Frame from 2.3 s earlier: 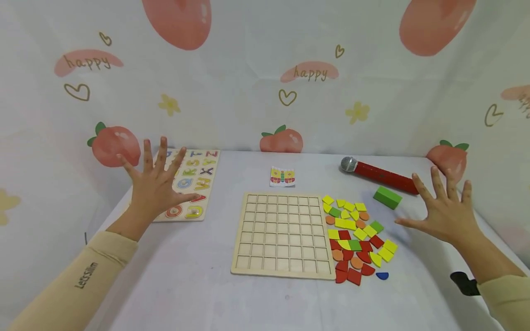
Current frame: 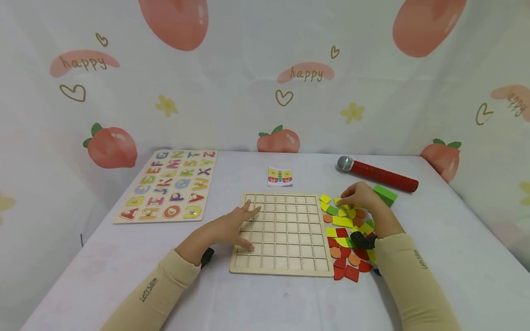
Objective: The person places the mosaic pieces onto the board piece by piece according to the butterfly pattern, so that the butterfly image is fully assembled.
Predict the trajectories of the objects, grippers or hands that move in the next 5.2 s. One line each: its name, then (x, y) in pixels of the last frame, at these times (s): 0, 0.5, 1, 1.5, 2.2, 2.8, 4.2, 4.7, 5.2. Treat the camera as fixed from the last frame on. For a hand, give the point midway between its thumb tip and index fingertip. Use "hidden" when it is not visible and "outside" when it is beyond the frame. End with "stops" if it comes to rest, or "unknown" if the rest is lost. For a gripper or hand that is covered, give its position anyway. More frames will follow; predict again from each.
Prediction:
yellow square mosaic tile: (337, 201) (337, 201) (335, 197) (327, 198) (313, 209) stops
yellow square mosaic tile: (325, 199) (325, 199) (325, 199) (325, 199) hidden hidden (325, 198) (304, 203) (302, 207)
right hand: (338, 201) (336, 202) (334, 197) (322, 196) (310, 208) (320, 200) (326, 196) (304, 201) (301, 205)

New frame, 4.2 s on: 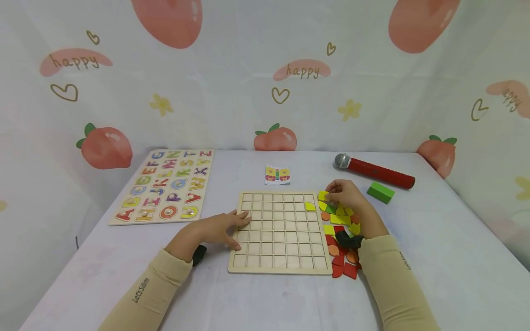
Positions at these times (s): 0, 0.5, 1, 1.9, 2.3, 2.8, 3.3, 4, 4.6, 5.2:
yellow square mosaic tile: (323, 196) (302, 201) (299, 205) stops
yellow quarter-circle mosaic tile: (322, 205) (322, 205) (322, 205) (322, 205) (322, 205) (322, 205) (321, 205) (316, 201) (291, 205) (288, 207)
right hand: (324, 194) (302, 200) (299, 204) (299, 205) (306, 201) (319, 206) (318, 206) (311, 199) (289, 202) (286, 205)

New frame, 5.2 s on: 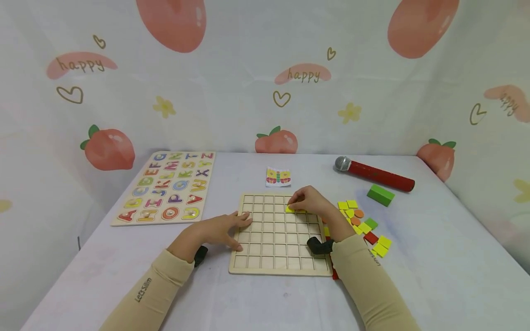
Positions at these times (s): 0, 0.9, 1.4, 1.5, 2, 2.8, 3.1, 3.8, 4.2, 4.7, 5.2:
orange round mosaic tile: (326, 218) (326, 218) (327, 219) (326, 220) (325, 217) (281, 203) (279, 207) stops
right hand: (287, 207) (317, 214) (322, 219) (322, 219) (322, 213) (281, 203) (277, 206) (298, 201) (334, 201) (350, 212) (350, 213)

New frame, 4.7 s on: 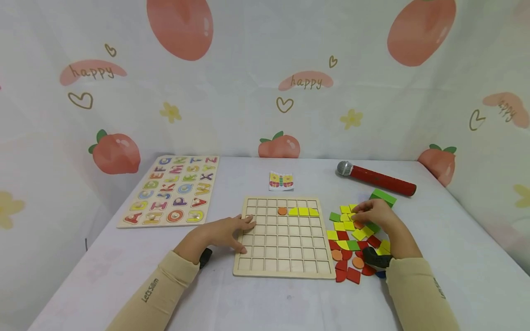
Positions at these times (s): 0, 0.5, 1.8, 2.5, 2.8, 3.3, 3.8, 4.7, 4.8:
yellow quarter-circle mosaic tile: (352, 217) (352, 216) (284, 204) (272, 212) stops
right hand: (352, 216) (352, 216) (279, 201) (266, 210) (267, 210) (300, 198) (335, 199) (342, 210) (342, 211)

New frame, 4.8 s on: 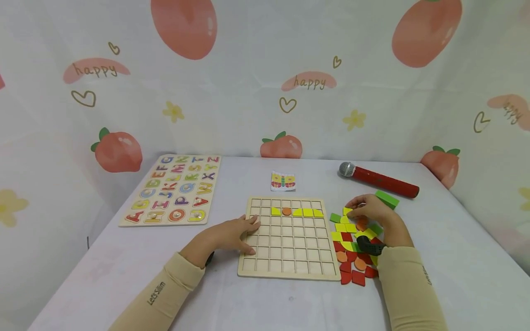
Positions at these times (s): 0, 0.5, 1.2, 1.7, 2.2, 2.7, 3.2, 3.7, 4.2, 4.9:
yellow square mosaic tile: (348, 211) (348, 211) (305, 204) (267, 208) stops
right hand: (345, 212) (345, 211) (303, 200) (265, 205) (262, 208) (262, 209) (286, 203) (322, 204) (340, 216) (343, 222)

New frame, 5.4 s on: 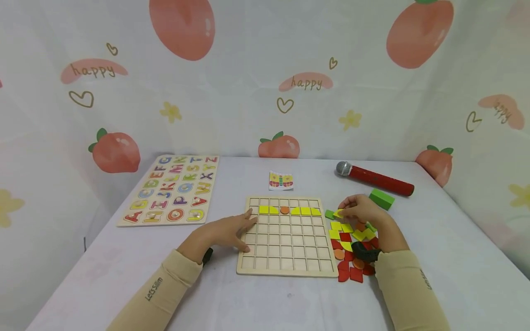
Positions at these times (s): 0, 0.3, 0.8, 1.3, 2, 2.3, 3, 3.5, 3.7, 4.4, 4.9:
yellow rounded mosaic tile: (339, 213) (318, 204) (277, 203) (254, 208) stops
yellow square mosaic tile: (352, 208) (352, 208) (352, 208) (352, 208) (352, 208) (352, 208) (352, 208) (352, 208) (352, 209) (347, 204) (322, 212)
right hand: (336, 212) (317, 204) (276, 202) (251, 207) (251, 209) (256, 205) (328, 196) (351, 205) (353, 210) (348, 205) (324, 211)

